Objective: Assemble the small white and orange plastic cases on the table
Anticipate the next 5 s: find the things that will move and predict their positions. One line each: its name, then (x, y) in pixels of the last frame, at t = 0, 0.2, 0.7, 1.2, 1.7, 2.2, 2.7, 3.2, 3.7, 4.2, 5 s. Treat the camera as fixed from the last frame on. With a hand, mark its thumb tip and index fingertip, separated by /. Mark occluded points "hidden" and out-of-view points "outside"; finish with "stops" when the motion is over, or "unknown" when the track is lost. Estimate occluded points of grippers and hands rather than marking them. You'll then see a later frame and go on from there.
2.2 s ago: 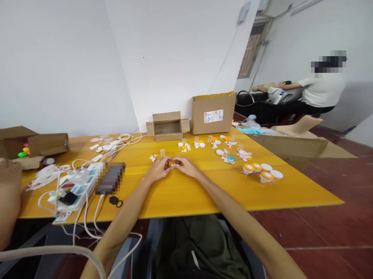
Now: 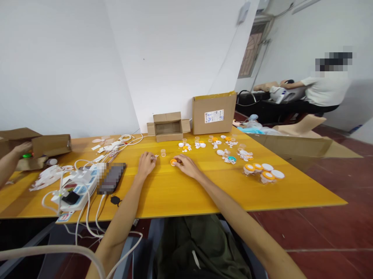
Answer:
small white figurine body: (153, 158) (154, 159) (155, 158) (171, 161) (175, 158) (177, 155) (176, 157) (174, 160) stops
small white plastic piece: (152, 158) (152, 158) (152, 158) (152, 158) (152, 158) (152, 158) (152, 158) (152, 158) (160, 156) (170, 160) (171, 160)
left hand: (154, 158)/(154, 158) (155, 160)/(156, 159) (158, 158)/(159, 159) (173, 161)/(171, 164) (175, 165)/(174, 160) (171, 164)/(173, 162) (164, 161)/(165, 157) (152, 159)/(154, 159) (164, 156)/(162, 159) (172, 158)/(171, 159) (174, 159)/(171, 161)
right hand: (172, 164)/(171, 163) (171, 165)/(170, 163) (172, 163)/(171, 160) (171, 162)/(172, 165) (175, 157)/(176, 161) (177, 154)/(178, 158) (176, 156)/(177, 160) (174, 160)/(175, 163) stops

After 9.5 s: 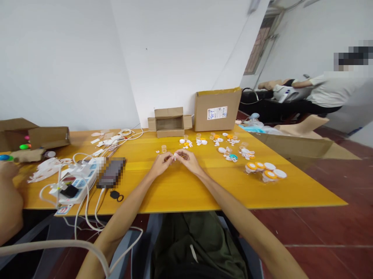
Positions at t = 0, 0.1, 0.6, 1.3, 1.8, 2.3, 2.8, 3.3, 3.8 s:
small white and pink plastic piece: (157, 152) (157, 152) (157, 152) (157, 152) (157, 152) (168, 151) (173, 155) stops
left hand: (176, 157)/(175, 162) (176, 157)/(174, 162) (176, 157)/(174, 163) (157, 152)/(162, 151) (157, 153)/(160, 155) (169, 152)/(169, 150) (175, 156)/(173, 156) stops

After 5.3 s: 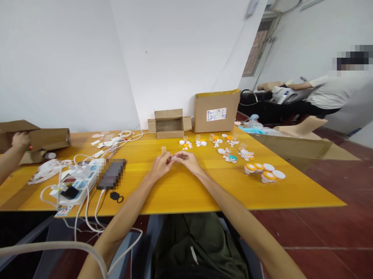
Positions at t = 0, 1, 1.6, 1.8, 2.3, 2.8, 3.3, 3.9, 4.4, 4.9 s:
small white figurine body: (174, 158) (173, 159) (173, 157) (174, 157) (176, 157) (178, 157) (178, 158) (182, 150) (184, 150) (185, 150)
left hand: (174, 160)/(174, 161) (174, 160)/(174, 161) (175, 158)/(175, 156) (176, 159)/(176, 157) (174, 160)/(176, 156) (166, 159)/(166, 153) (168, 161)/(170, 156) (171, 164)/(172, 157) (171, 164)/(172, 158) (172, 165)/(173, 160)
right hand: (172, 159)/(173, 158) (172, 160)/(174, 158) (174, 157)/(174, 158) (173, 157)/(173, 158) (175, 155)/(173, 155) (175, 157)/(175, 160) (174, 159)/(174, 160) (180, 149)/(178, 153) (182, 148)/(180, 152) (185, 146)/(182, 152)

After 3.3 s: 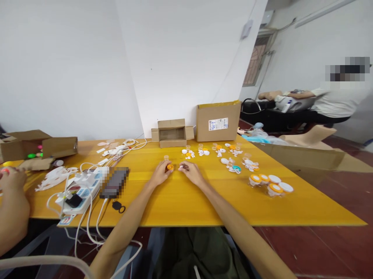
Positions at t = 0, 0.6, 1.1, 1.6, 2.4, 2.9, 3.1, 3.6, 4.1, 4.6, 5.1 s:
round orange and white case base: (170, 167) (172, 169) (173, 170) (173, 171) (175, 173) stops
small white figurine body: (181, 167) (185, 160) (187, 159) (188, 160) (178, 167) (176, 169) stops
left hand: (172, 170)/(173, 165) (174, 173)/(175, 166) (174, 173)/(175, 167) (175, 175)/(176, 169) (179, 178)/(177, 172) stops
right hand: (177, 168)/(177, 169) (183, 158)/(181, 162) (185, 157)/(183, 161) (188, 155)/(185, 161) (174, 169)/(175, 170) (175, 170)/(172, 172) stops

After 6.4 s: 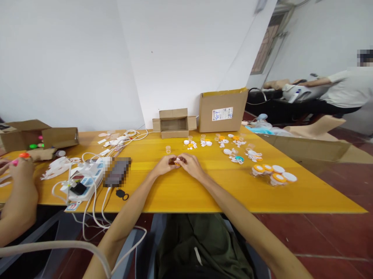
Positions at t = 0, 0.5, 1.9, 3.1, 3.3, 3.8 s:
round orange and white case base: (177, 165) (174, 160) (171, 158) (173, 158) (173, 158) (176, 159)
clear plastic case cover: (168, 150) (168, 150) (170, 153) (177, 158) (177, 159) (174, 162)
left hand: (182, 167)/(179, 163) (175, 164)/(175, 160) (173, 163)/(171, 157) (175, 159)/(175, 156) (175, 160)/(175, 156) (176, 156)/(176, 158)
right hand: (175, 160)/(176, 163) (179, 155)/(175, 153) (173, 157)/(169, 159) (174, 160)/(175, 158) stops

